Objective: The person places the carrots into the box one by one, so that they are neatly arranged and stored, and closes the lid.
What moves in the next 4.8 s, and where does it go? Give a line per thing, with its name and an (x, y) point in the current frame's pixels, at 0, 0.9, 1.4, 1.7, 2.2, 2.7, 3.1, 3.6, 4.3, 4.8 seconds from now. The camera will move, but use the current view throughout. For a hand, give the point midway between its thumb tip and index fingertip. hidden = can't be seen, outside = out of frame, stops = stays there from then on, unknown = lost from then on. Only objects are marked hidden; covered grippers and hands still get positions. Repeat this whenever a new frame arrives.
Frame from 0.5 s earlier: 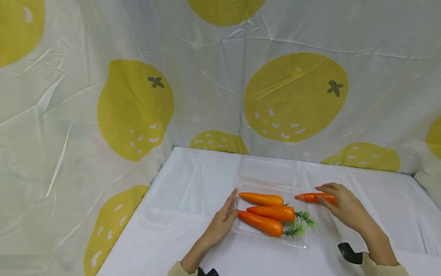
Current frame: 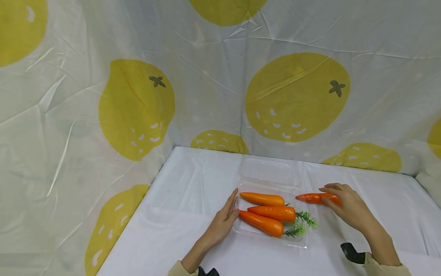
right hand: (317, 197) (318, 198) (318, 198) (318, 199) (318, 201) (318, 202) (320, 202) stops

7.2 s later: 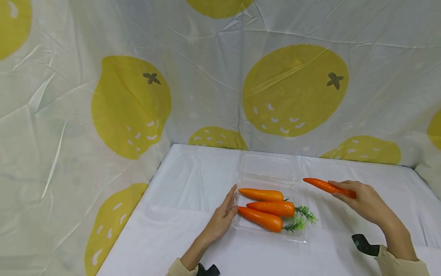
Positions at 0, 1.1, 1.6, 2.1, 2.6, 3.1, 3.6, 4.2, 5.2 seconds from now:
orange toy carrot with green leaves: (331, 188) (321, 189) (321, 189) (321, 189) (318, 189) (317, 189) (316, 189) (315, 190) (312, 191)
right hand: (327, 192) (318, 192) (318, 192) (317, 192) (314, 192) (313, 193) (312, 192) (312, 193) (308, 194)

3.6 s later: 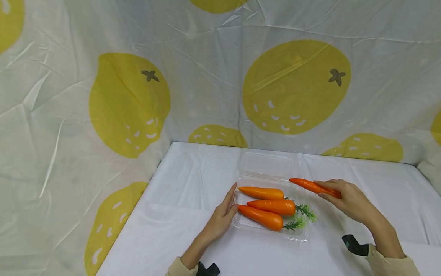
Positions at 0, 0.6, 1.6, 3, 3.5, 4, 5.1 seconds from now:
orange toy carrot with green leaves: (317, 188) (316, 188) (312, 189) (307, 191) hidden hidden (288, 191)
right hand: (313, 191) (313, 191) (309, 193) (304, 193) unknown

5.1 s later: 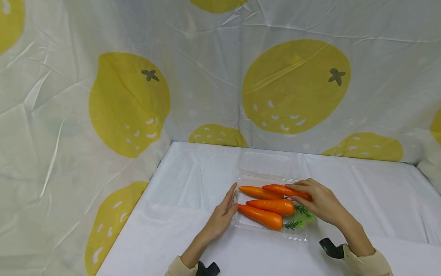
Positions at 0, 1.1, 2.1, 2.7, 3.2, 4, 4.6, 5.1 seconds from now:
orange toy carrot with green leaves: (288, 191) (279, 188) (274, 196) (275, 198) (270, 199) stops
right hand: (285, 194) (276, 191) (270, 198) (277, 200) (274, 201) (270, 199) (286, 185) (294, 178)

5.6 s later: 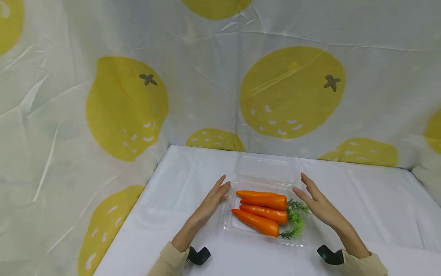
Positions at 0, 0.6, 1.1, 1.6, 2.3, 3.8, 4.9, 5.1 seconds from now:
left hand: (222, 180) (222, 168) (225, 170) (223, 167) (224, 165) (225, 170) (227, 183) (227, 186)
right hand: (294, 182) (293, 184) (292, 184) (297, 179) (306, 172) (269, 188) unknown

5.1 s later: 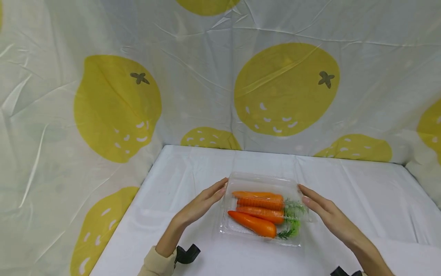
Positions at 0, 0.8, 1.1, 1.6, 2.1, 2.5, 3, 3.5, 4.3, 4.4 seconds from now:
left hand: (222, 185) (221, 195) (221, 199) (222, 204) (221, 203) (221, 204) (221, 205) (221, 210) stops

